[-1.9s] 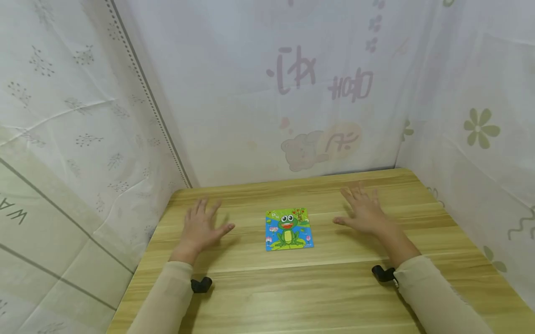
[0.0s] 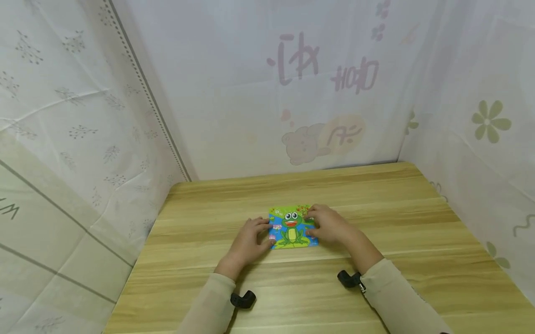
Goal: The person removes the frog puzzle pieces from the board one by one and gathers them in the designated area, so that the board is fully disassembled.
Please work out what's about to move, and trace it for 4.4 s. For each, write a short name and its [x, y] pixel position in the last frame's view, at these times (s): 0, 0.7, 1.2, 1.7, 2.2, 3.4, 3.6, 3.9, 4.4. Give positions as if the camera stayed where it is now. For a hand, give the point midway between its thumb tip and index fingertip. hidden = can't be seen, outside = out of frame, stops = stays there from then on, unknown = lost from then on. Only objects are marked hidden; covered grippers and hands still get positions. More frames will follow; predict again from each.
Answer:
green and blue corner puzzle piece: [278, 215] [278, 215] [278, 215] [279, 217] [279, 217] [280, 216] [283, 215] [290, 212] [307, 210]
right hand: [299, 228] [284, 223] [275, 219] [276, 219] [276, 219] [277, 214] [280, 213] [288, 209] [306, 207]

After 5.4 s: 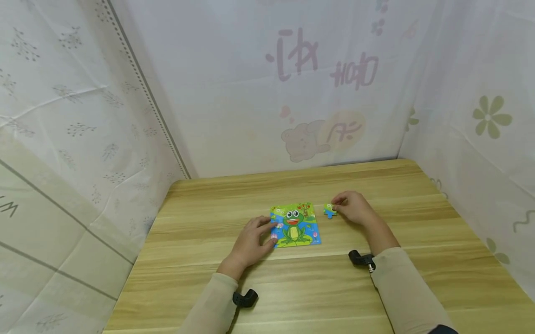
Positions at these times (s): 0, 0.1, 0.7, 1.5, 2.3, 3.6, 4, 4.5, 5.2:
right hand: [328, 207] [327, 207] [328, 205] [321, 202] [293, 211] [288, 215] stops

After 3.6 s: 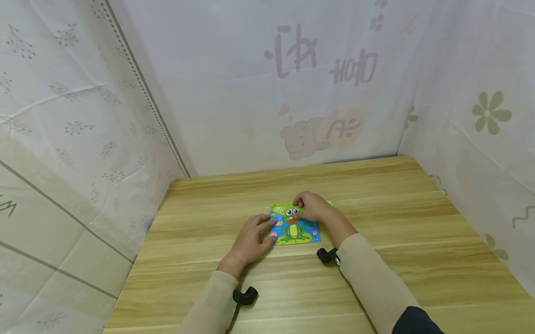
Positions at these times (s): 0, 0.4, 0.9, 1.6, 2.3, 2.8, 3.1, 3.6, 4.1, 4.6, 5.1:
frog eyes puzzle piece: [292, 211] [292, 211] [292, 211] [292, 211] [291, 210] [292, 210] [292, 210] [292, 210] [293, 208] [303, 206] [317, 201]
right hand: [288, 213] [288, 214] [287, 213] [287, 212] [288, 212] [290, 210] [291, 209] [292, 208] [294, 207] [304, 205] [319, 201]

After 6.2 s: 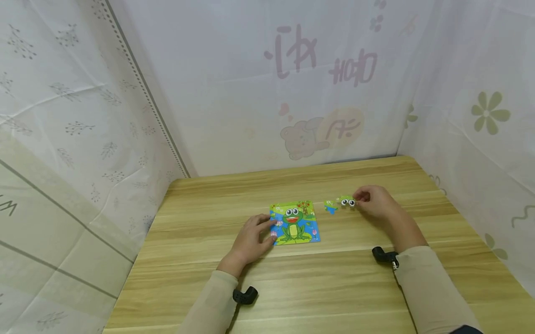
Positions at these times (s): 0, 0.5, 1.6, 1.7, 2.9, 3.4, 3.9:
right hand: [351, 203] [355, 207] [355, 206] [354, 205] [316, 206] [304, 208] [302, 211]

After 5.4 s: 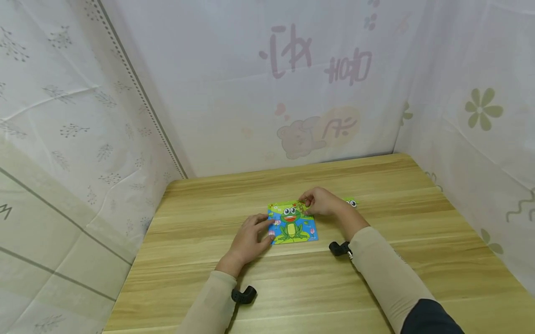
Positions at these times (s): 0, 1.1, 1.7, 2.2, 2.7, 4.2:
green puzzle piece with reeds: [303, 209] [303, 207] [305, 204] [318, 206] [337, 200] [370, 202]
right hand: [297, 209] [299, 204] [305, 198] [318, 198] [336, 192] [370, 196]

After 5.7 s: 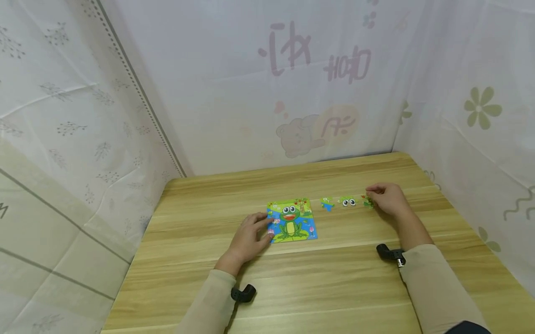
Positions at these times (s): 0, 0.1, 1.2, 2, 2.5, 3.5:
right hand: [363, 193] [361, 192] [293, 212] [275, 222] [277, 221] [279, 218]

